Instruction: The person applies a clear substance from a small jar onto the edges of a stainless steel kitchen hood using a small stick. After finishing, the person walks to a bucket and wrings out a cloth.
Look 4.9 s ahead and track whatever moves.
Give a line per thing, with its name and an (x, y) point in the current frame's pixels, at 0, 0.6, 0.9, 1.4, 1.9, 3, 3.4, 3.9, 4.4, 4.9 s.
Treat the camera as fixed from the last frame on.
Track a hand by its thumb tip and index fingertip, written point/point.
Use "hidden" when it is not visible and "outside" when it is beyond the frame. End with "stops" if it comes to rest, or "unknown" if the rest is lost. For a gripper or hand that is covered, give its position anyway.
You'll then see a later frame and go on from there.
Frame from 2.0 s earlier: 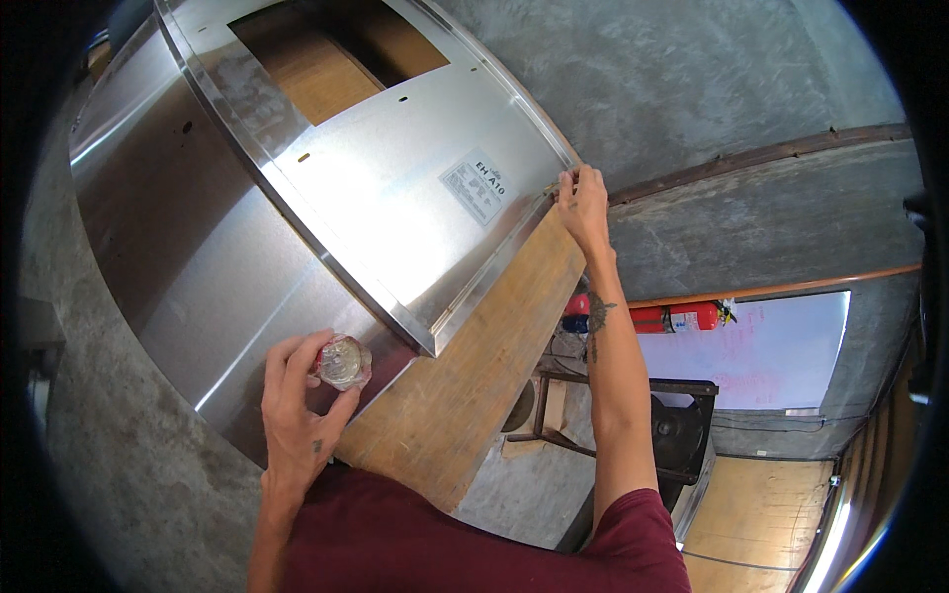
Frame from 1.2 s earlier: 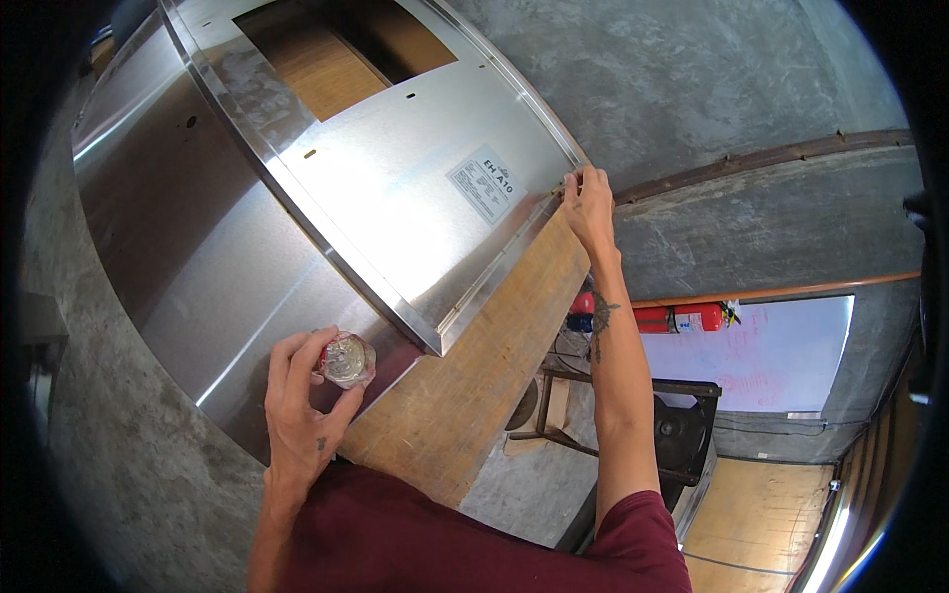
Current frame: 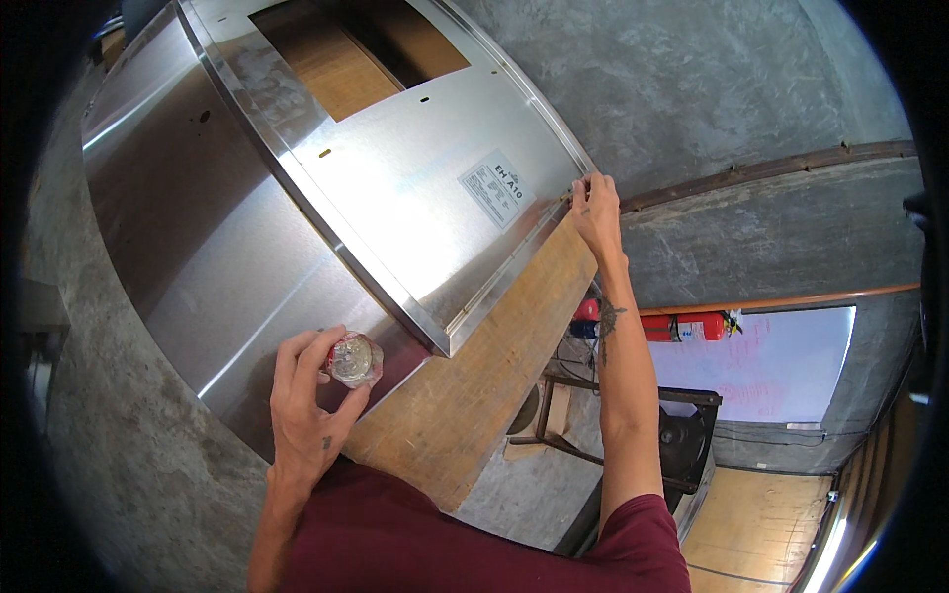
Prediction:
small clear jar: (353, 359) (371, 358) (382, 363) (379, 367) (353, 356) (353, 359) (353, 360) (351, 362) (352, 362) (372, 367)
thin yellow stick: (568, 193) (528, 247) (398, 362) (401, 355) (595, 175) (577, 186) (579, 184) (580, 183) (597, 185) (405, 364)
left hand: (364, 382)/(338, 331) (378, 381)/(355, 332) (383, 393)/(365, 335) (383, 393)/(364, 339) (363, 380)/(339, 328) (367, 383)/(337, 330) (365, 383)/(338, 331) (365, 385)/(336, 334) (364, 384)/(336, 334) (378, 396)/(358, 339)
right hand: (576, 182)/(583, 180) (541, 249)/(548, 243) (417, 372)/(425, 358) (424, 362)/(430, 347) (614, 173)/(612, 179) (588, 172)/(593, 172) (588, 173)/(593, 172) (588, 174)/(593, 175) (610, 172)/(614, 175) (425, 374)/(428, 358)

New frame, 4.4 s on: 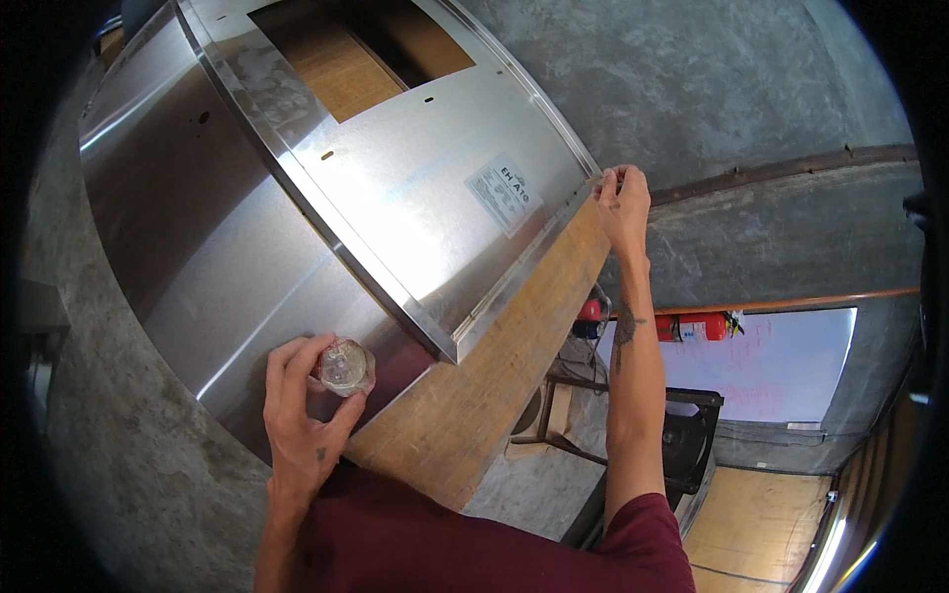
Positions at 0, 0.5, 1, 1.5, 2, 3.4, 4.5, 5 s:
small clear jar: (346, 368) (365, 374) (358, 379) (332, 368) (335, 367) (335, 368) (371, 375) (368, 373)
thin yellow stick: (595, 184) (398, 371) (387, 372) (604, 172) (585, 168) (583, 173) (398, 360) (438, 324)
left hand: (359, 390)/(328, 340) (373, 402)/(350, 345) (368, 403)/(343, 348) (346, 391)/(318, 338) (350, 390)/(319, 337) (351, 392)/(320, 341) (378, 402)/(357, 343) (377, 398)/(351, 343)
right hand: (607, 170)/(612, 173) (420, 381)/(422, 366) (410, 379)/(415, 365) (618, 160)/(622, 164) (594, 159)/(600, 160) (591, 161)/(597, 164) (419, 370)/(424, 358) (467, 328)/(480, 315)

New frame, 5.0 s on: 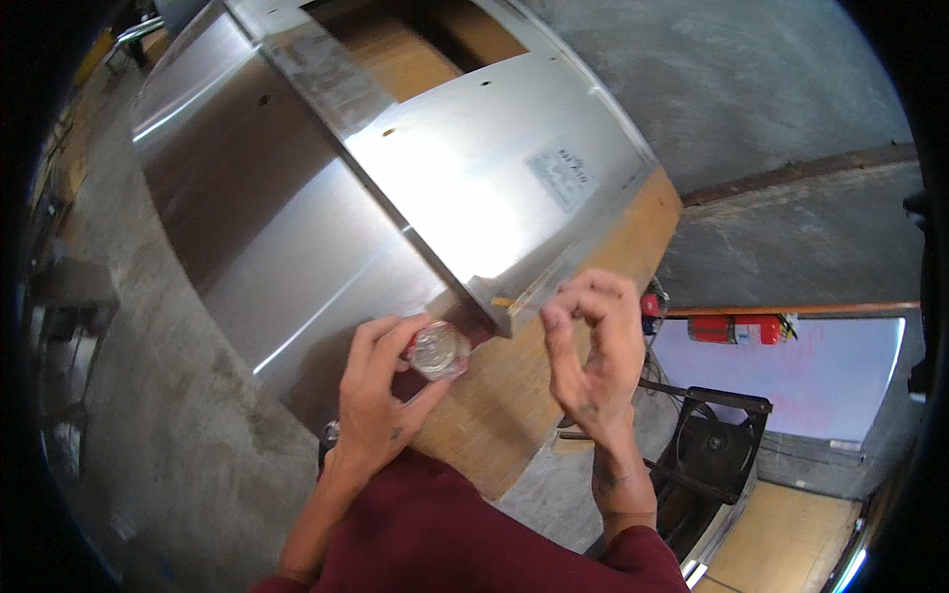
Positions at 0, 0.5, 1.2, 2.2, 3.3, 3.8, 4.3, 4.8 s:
small clear jar: (437, 350) (410, 334) (413, 328) (410, 329) (429, 335) (471, 348) (465, 354) (434, 344)
thin yellow stick: (515, 304) (663, 162) (650, 160) (650, 162) (622, 240) (505, 342) (533, 327) (662, 179)
left hand: (444, 376)/(424, 320) (423, 359)/(401, 302) (421, 352)/(403, 294) (421, 355)/(401, 298) (436, 364)/(421, 306) (468, 375)/(466, 312) (466, 376)/(459, 321) (439, 370)/(434, 310)
right hand: (542, 310)/(556, 296) (679, 153)/(681, 158) (662, 154)/(669, 159) (661, 152)/(666, 157) (637, 242)/(639, 242) (525, 353)/(537, 344) (553, 337)/(566, 327) (677, 182)/(671, 187)

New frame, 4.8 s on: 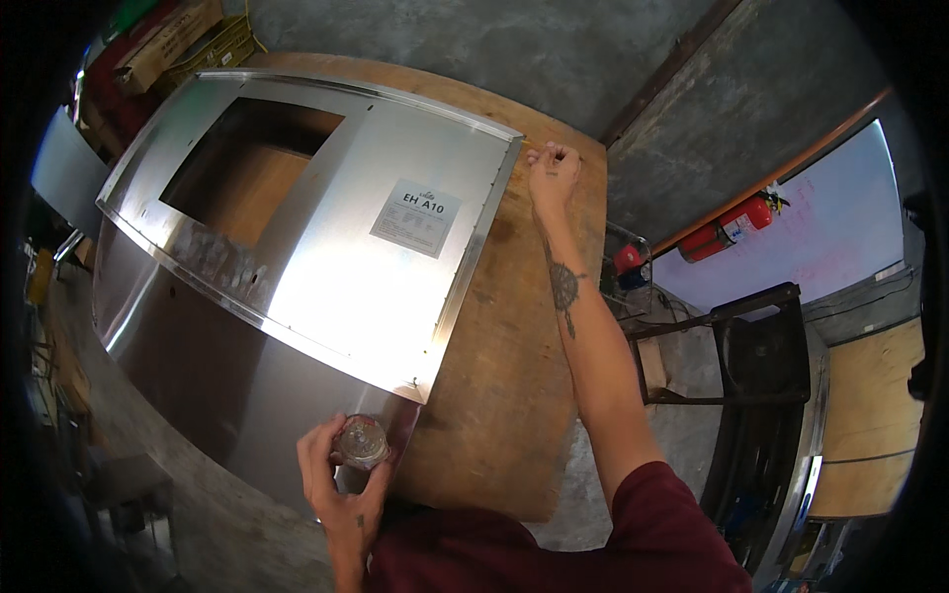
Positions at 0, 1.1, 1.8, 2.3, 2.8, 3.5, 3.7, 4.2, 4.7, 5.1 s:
small clear jar: (360, 442) (363, 441) (361, 442) (365, 442) (363, 443) (332, 457) (316, 472) (303, 499) (309, 497) (311, 499)
thin yellow stick: (531, 148) (518, 142) (517, 140) (525, 139) (520, 137) (417, 362) (351, 423) (324, 480) (323, 481) (330, 476)
left hand: (381, 458)/(341, 417) (381, 458)/(341, 418) (379, 459)/(339, 419) (382, 458)/(343, 418) (381, 460)/(341, 420) (362, 473)/(305, 439) (348, 488)/(285, 454) (336, 512)/(271, 481) (345, 512)/(279, 481) (345, 514)/(282, 480)
right hand: (547, 142)/(546, 149) (529, 129)/(528, 135) (529, 129)/(527, 135) (536, 131)/(536, 136) (532, 129)/(532, 133) (437, 317)/(427, 321) (379, 407)/(376, 409) (344, 466)/(349, 465) (344, 471)/(349, 469) (355, 466)/(359, 464)

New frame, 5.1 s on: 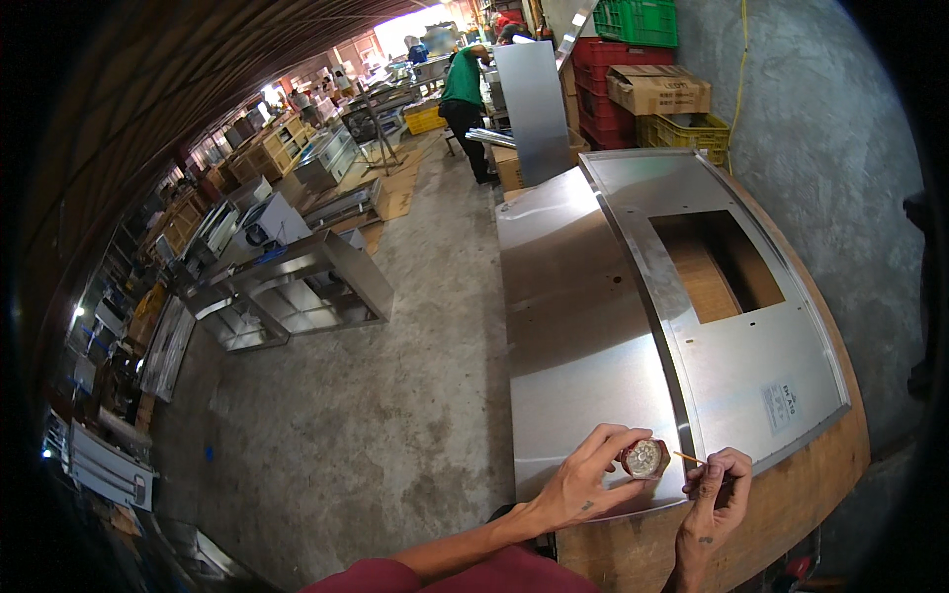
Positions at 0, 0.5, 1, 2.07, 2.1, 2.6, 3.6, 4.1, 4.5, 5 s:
small clear jar: (644, 458) (645, 458) (645, 460) (657, 461) (658, 461) (676, 456) (661, 443) stops
thin yellow stick: (690, 458) (691, 459) (685, 461) (677, 459) (678, 458) (694, 453) (846, 411) stops
left hand: (643, 484)/(648, 434) (641, 485)/(649, 434) (640, 486)/(650, 436) (644, 481)/(666, 437) (645, 481)/(668, 437) (665, 474)/(686, 432) (659, 469)/(668, 418) stops
right hand: (714, 464)/(709, 467) (713, 465)/(709, 468) (706, 470)/(706, 469) (683, 467)/(694, 458) (684, 467)/(694, 458) (696, 463)/(708, 453) (856, 416)/(853, 422) stops

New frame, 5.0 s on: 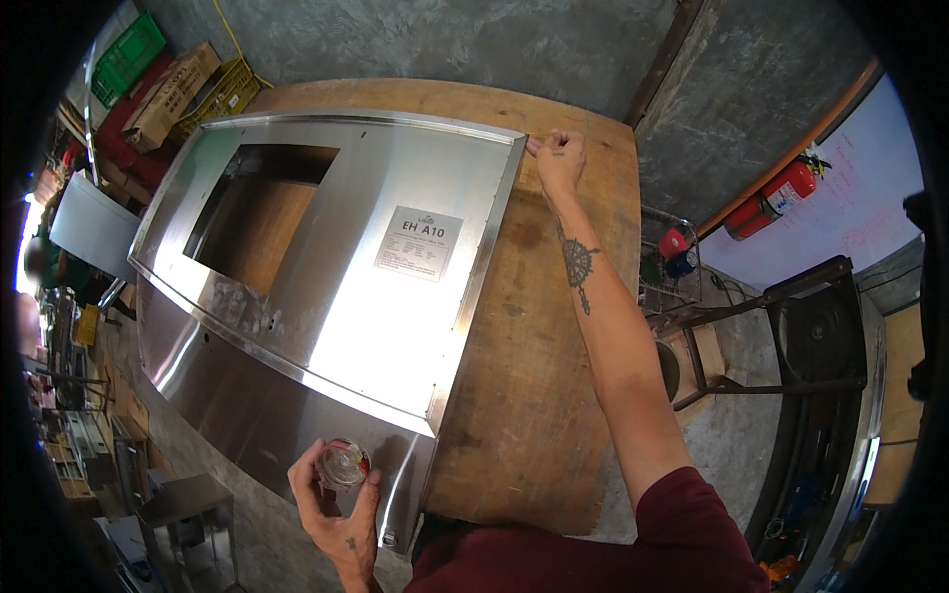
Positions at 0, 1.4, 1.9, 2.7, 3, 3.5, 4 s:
small clear jar: (342, 464) (341, 471) (342, 471) (353, 459) (360, 443) (383, 449) (352, 464)
thin yellow stick: (532, 138) (525, 141) (525, 141) (544, 132) (509, 197) (386, 440) (548, 153)
left hand: (373, 476)/(319, 443) (376, 485)/(317, 450) (375, 485)/(317, 451) (387, 474)/(333, 437) (381, 456)/(332, 423) (404, 466)/(357, 429) (379, 480)/(327, 444)
right hand: (550, 130)/(551, 136) (541, 139)/(543, 143) (546, 137)/(546, 140) (566, 124)/(566, 128) (447, 327)/(445, 308) (412, 442)/(401, 431) (571, 154)/(567, 157)

